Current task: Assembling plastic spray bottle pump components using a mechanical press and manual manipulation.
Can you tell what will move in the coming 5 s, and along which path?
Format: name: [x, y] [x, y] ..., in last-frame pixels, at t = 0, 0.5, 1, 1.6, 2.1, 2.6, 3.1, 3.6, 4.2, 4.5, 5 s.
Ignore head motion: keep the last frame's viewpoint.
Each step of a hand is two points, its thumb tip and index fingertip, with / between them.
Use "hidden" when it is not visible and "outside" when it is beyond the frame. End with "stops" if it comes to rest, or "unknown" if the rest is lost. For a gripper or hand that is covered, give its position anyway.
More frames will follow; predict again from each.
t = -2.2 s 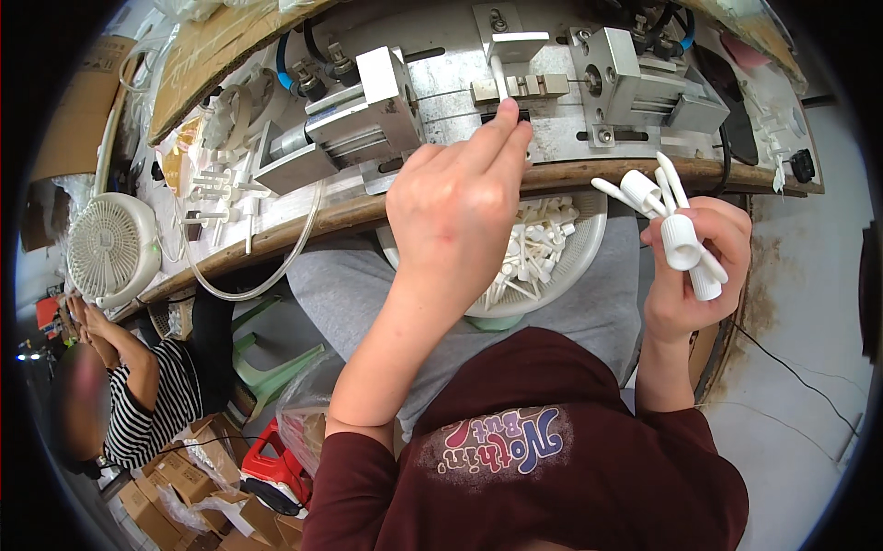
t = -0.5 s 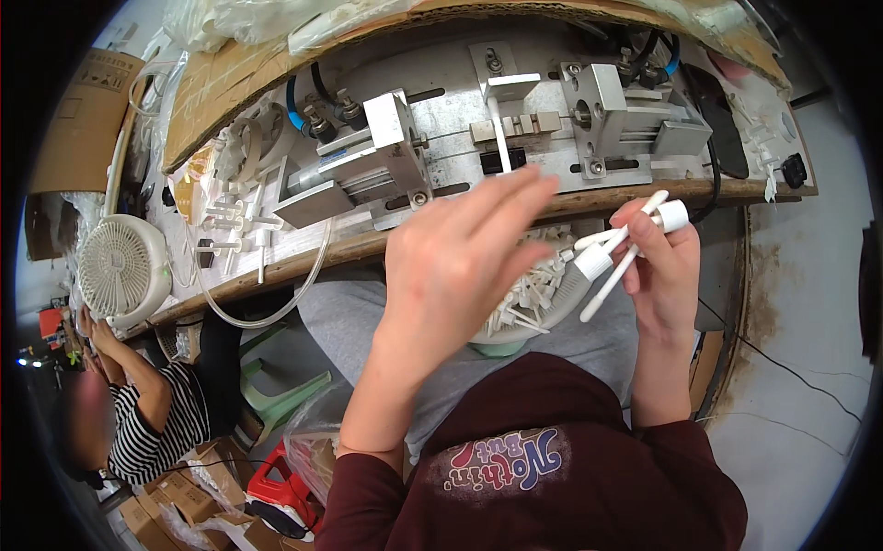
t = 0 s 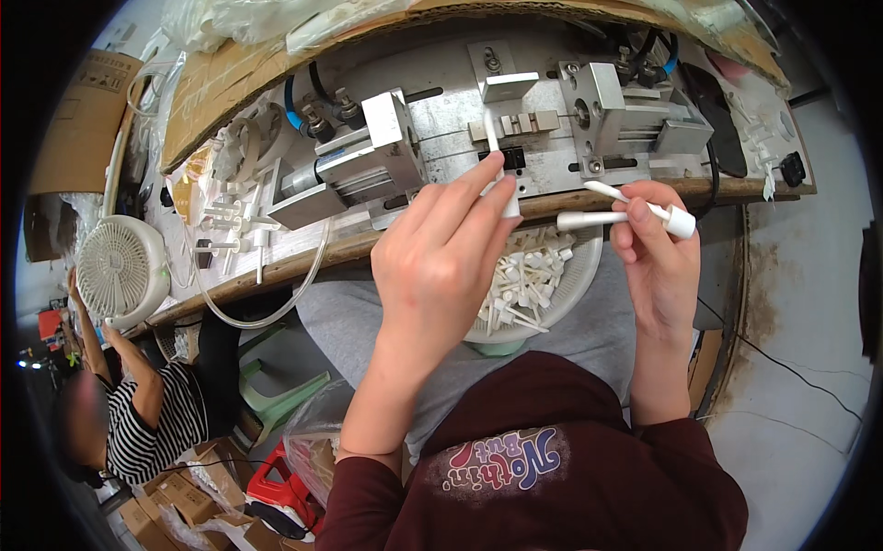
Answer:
white plastic spray nozzle: [499, 165] [498, 132] [503, 174] hidden hidden hidden hidden hidden hidden hidden hidden
white plastic spray nozzle: [646, 207] [669, 226] [576, 227] [498, 130] [501, 148] hidden hidden hidden hidden hidden hidden
white plastic spray nozzle: [600, 219] [627, 175] [562, 166] [694, 160] [552, 152] [497, 135] [498, 151] hidden hidden hidden hidden
left hand: [503, 217]/[507, 181] [515, 198]/[514, 170] [569, 280]/[574, 235] [510, 201]/[514, 166] [515, 217]/[516, 183] [526, 330]/[529, 308] [525, 333]/[530, 276] [539, 351]/[558, 308] [526, 342]/[547, 307] [524, 340]/[539, 303] [520, 331]/[520, 277]
right hand: [632, 200]/[618, 183] [639, 215]/[646, 183] [572, 219]/[582, 182] [678, 227]/[698, 157] [561, 210]/[565, 172] [534, 202]/[537, 190] [525, 65]/[533, 33] outside outside outside outside

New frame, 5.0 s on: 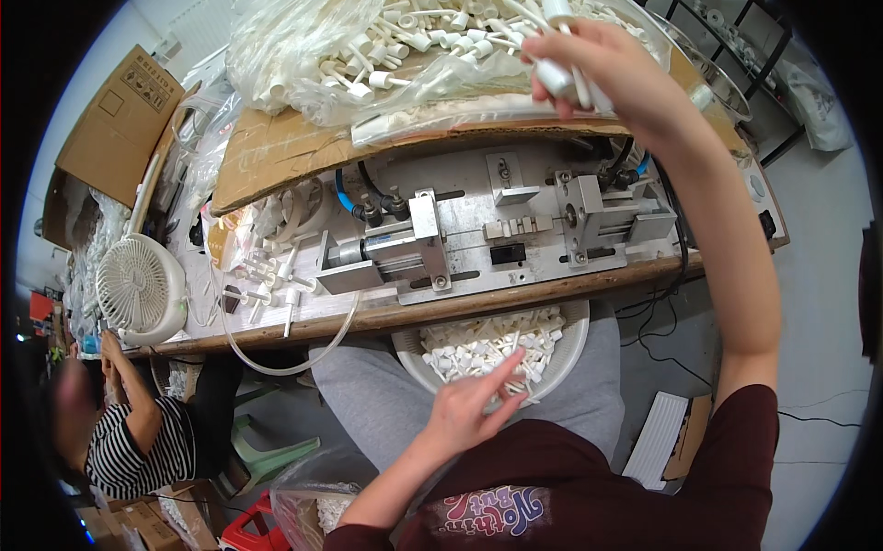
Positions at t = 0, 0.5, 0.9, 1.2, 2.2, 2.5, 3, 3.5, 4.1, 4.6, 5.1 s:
white plastic spray nozzle: hidden [527, 287] [521, 251] [508, 235] [508, 232] [510, 250] hidden hidden hidden hidden hidden
white plastic spray nozzle: hidden hidden [602, 322] [597, 334] [590, 344] [581, 337] [561, 312] [509, 241] [507, 227] hidden hidden
white plastic spray nozzle: hidden [568, 284] [612, 281] [607, 292] [607, 301] [600, 295] [594, 300] [613, 307] [623, 316] [526, 278] [508, 231]
white plastic spray nozzle: hidden hidden hidden hidden hidden hidden hidden [611, 301] [608, 313] [606, 323] [594, 323]
white plastic spray nozzle: [568, 66] [552, 264] [603, 259] [599, 270] [601, 279] [597, 276] [582, 289] [630, 290] [631, 308] [602, 317] [622, 312]
left hand: [516, 396]/[519, 349] [539, 338]/[542, 309] [515, 302]/[525, 275] [510, 287]/[513, 264] [513, 282]/[517, 260] [563, 374]/[572, 327] [552, 358]/[565, 321] [512, 292]/[520, 268] [515, 288]/[518, 260] [535, 328]/[535, 292] [515, 285]/[517, 261]
right hand: [521, 45]/[530, 62] [536, 279]/[524, 274] [590, 261]/[577, 274] [593, 265]/[586, 300] [597, 270]/[584, 302] [593, 269]/[575, 302] [590, 270]/[557, 303] [586, 299]/[579, 285] [588, 296]/[588, 274] [568, 302]/[579, 272] [606, 295]/[578, 327]

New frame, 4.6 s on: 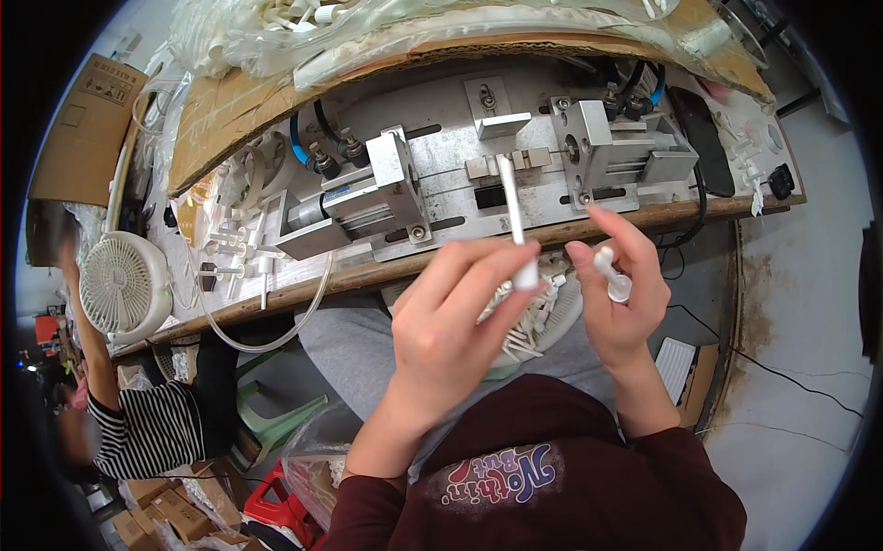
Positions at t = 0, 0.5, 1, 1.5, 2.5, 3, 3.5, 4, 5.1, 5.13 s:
white plastic spray nozzle: [517, 227] [494, 170] [497, 185] hidden hidden hidden hidden hidden hidden hidden
white plastic spray nozzle: [615, 280] [601, 279] [590, 279] [494, 177] hidden hidden hidden hidden hidden hidden
white plastic spray nozzle: [611, 273] [635, 268] [616, 246] [606, 257] [551, 218] [495, 196] [511, 173] [494, 175] [491, 165] [491, 164]
left hand: [530, 286]/[528, 245] [506, 233]/[507, 205] [556, 334]/[566, 282] [503, 243]/[508, 213] [534, 293]/[538, 239] [505, 257]/[502, 223] [516, 243]/[520, 213] [511, 242]/[509, 213] [507, 237]/[507, 202] [510, 237]/[510, 201]
right hand: [570, 252]/[582, 218] [616, 247]/[583, 283] [588, 242]/[578, 261] [624, 231]/[590, 279] [548, 207]/[514, 203] outside outside outside [660, 125]/[623, 107] [659, 135]/[622, 115]

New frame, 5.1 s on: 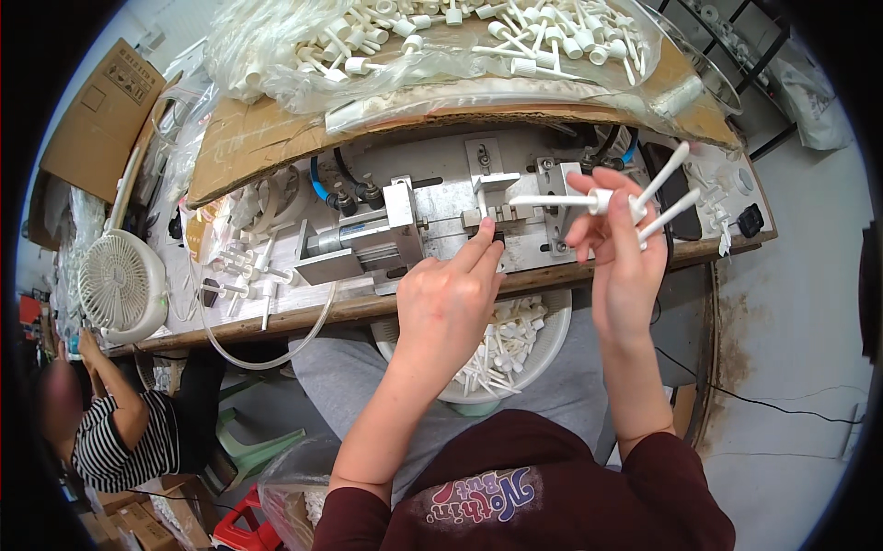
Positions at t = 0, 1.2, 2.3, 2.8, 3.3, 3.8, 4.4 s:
white plastic spray nozzle: [566, 201] [490, 243] [485, 217] [488, 260] hidden hidden hidden
white plastic spray nozzle: [658, 183] [574, 269] [569, 265] [570, 296] [545, 293] [487, 224] [484, 216]
white plastic spray nozzle: [664, 220] [591, 288] [595, 290] [605, 300] [587, 301] [592, 293] [560, 294]
left hand: [497, 279]/[498, 247] [492, 291]/[498, 263] [491, 278]/[493, 254] [537, 343]/[549, 297] [535, 341]/[551, 307] [492, 280]/[498, 256] [492, 279]/[494, 253]
right hand: [625, 191]/[596, 174] [551, 282]/[532, 270] [551, 288]/[522, 284] [565, 295]/[530, 320] [559, 291]/[519, 306] [606, 269]/[576, 325] [561, 290]/[532, 284]

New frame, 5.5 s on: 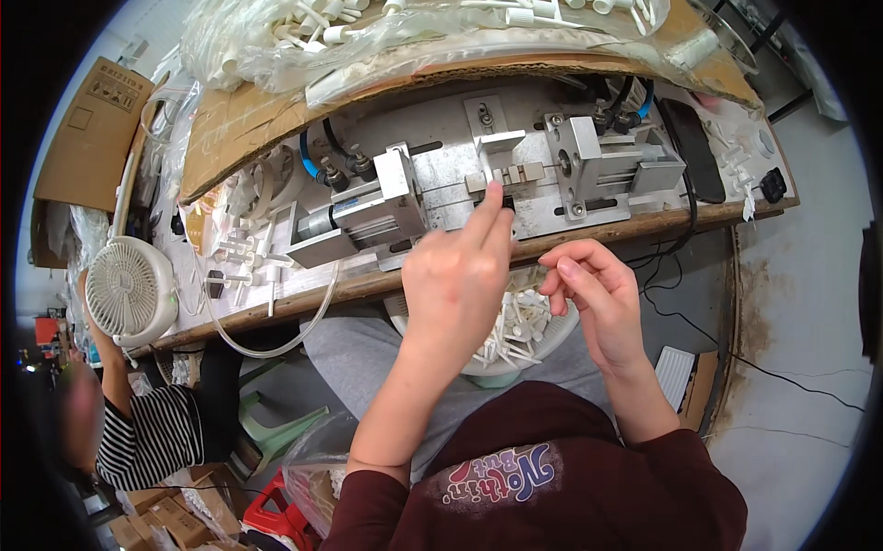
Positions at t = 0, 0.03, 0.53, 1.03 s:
white plastic spray nozzle: [491, 180] [492, 178] [490, 179] [531, 286]
left hand: [505, 249]/[504, 221] [505, 244]/[504, 216] [506, 245]/[502, 219] [538, 340]/[535, 313]
right hand: [564, 262]/[544, 257] [563, 263]/[543, 258] [598, 201]/[584, 185] [527, 9]/outside

